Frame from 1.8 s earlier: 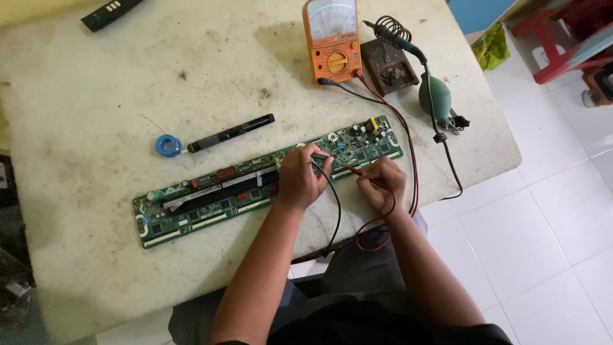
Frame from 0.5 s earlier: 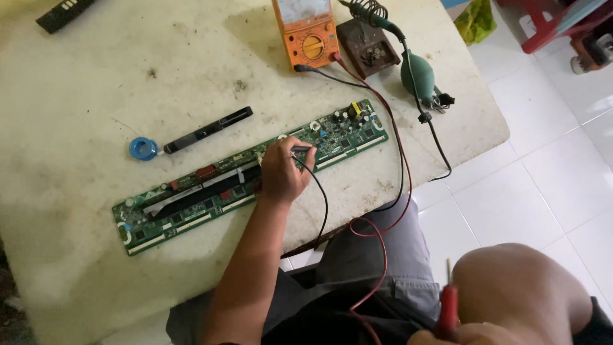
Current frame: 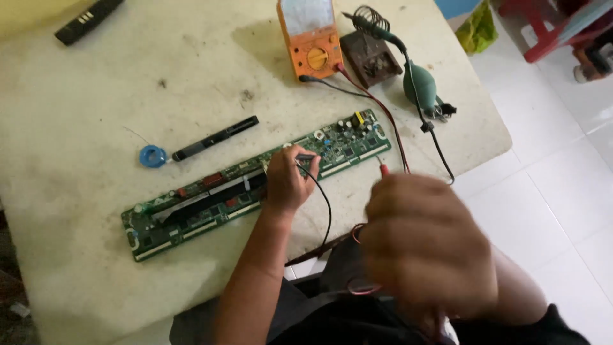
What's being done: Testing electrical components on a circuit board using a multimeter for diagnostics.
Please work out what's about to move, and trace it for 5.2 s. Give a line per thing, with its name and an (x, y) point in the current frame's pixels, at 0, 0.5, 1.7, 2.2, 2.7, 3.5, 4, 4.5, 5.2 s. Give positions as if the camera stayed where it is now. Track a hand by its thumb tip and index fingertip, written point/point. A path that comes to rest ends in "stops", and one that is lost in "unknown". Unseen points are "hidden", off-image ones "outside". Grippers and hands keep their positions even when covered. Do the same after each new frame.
black multimeter probe: (304, 157) (294, 151) (305, 150) (304, 147) (312, 152) stops
red multimeter probe: (385, 172) (438, 165) hidden hidden (361, 150) (352, 155) stops
left hand: (316, 153)/(302, 146) (313, 151)/(298, 144) (323, 147)/(309, 141) (323, 146)/(305, 141) (329, 151)/(312, 151) stops
right hand: (370, 265)/(376, 268) (435, 161)/(425, 169) (402, 158)/(383, 162) (436, 147)/(411, 150) (364, 153)/(370, 153) (353, 159)/(354, 159) stops

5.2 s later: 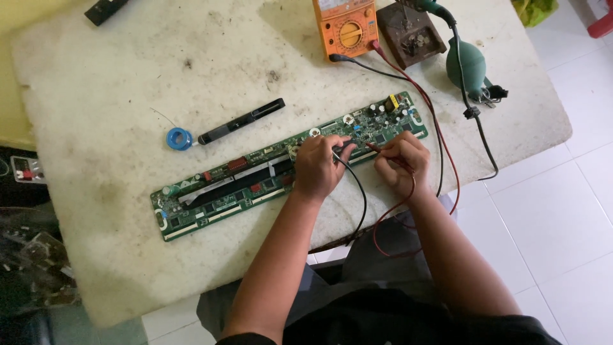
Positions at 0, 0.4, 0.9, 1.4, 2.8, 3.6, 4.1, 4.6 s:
black multimeter probe: (341, 145) (341, 144) (341, 144) (341, 144) (329, 139) (334, 140) stops
left hand: (356, 145)/(342, 145) (356, 145)/(342, 144) (356, 145)/(342, 144) (356, 144)/(343, 143) (340, 137)/(331, 136) (344, 141)/(338, 140) stops

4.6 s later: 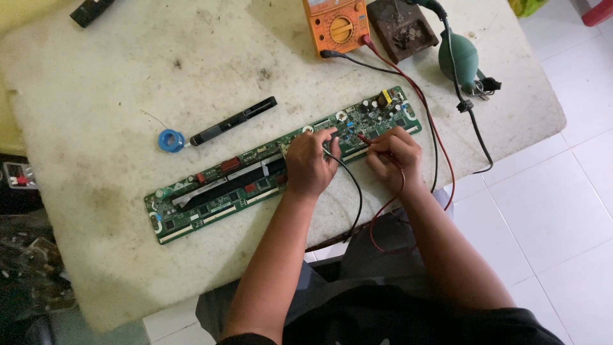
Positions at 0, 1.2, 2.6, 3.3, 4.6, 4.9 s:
red multimeter probe: (370, 144) (372, 144) (371, 143) (380, 148) stops
right hand: (371, 148)/(373, 149) (374, 148)/(375, 149) (372, 147)/(373, 148) (383, 153)/(384, 154) (380, 152)/(381, 154) (386, 155)/(386, 157)

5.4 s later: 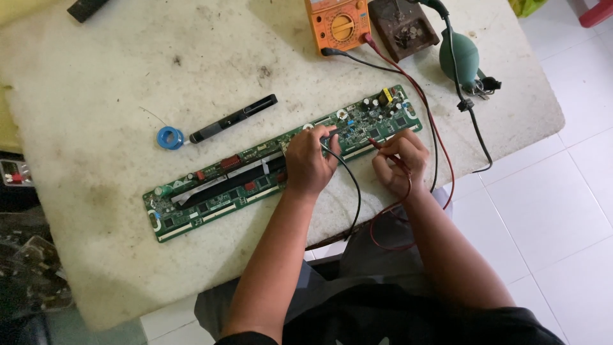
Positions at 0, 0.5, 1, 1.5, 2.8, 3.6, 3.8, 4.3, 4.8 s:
black multimeter probe: (328, 135) (328, 135) (327, 135) (335, 143) stops
left hand: (337, 135)/(329, 135) (337, 135)/(330, 135) (337, 134)/(329, 135) (348, 144)/(337, 141) stops
right hand: (384, 152)/(384, 154) (383, 152)/(383, 154) (382, 150)/(381, 151) (381, 151)/(381, 151) (381, 150)/(382, 152) (374, 146)/(374, 147) stops

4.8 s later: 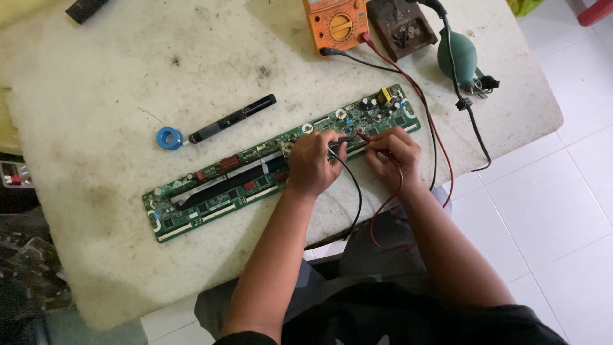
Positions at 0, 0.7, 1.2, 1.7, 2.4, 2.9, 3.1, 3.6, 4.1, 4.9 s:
black multimeter probe: (336, 142) (336, 142) (331, 141) (336, 145) (333, 144) (333, 145) (333, 144) (332, 144) (301, 149) (310, 163)
left hand: (349, 145)/(339, 139) (348, 144)/(338, 140) (340, 143)/(333, 140) (341, 144)/(340, 140) (338, 143)/(337, 139) (339, 143)/(337, 138) (338, 143)/(337, 138) (338, 143)/(335, 139) (311, 145)/(304, 137) (321, 153)/(319, 153)

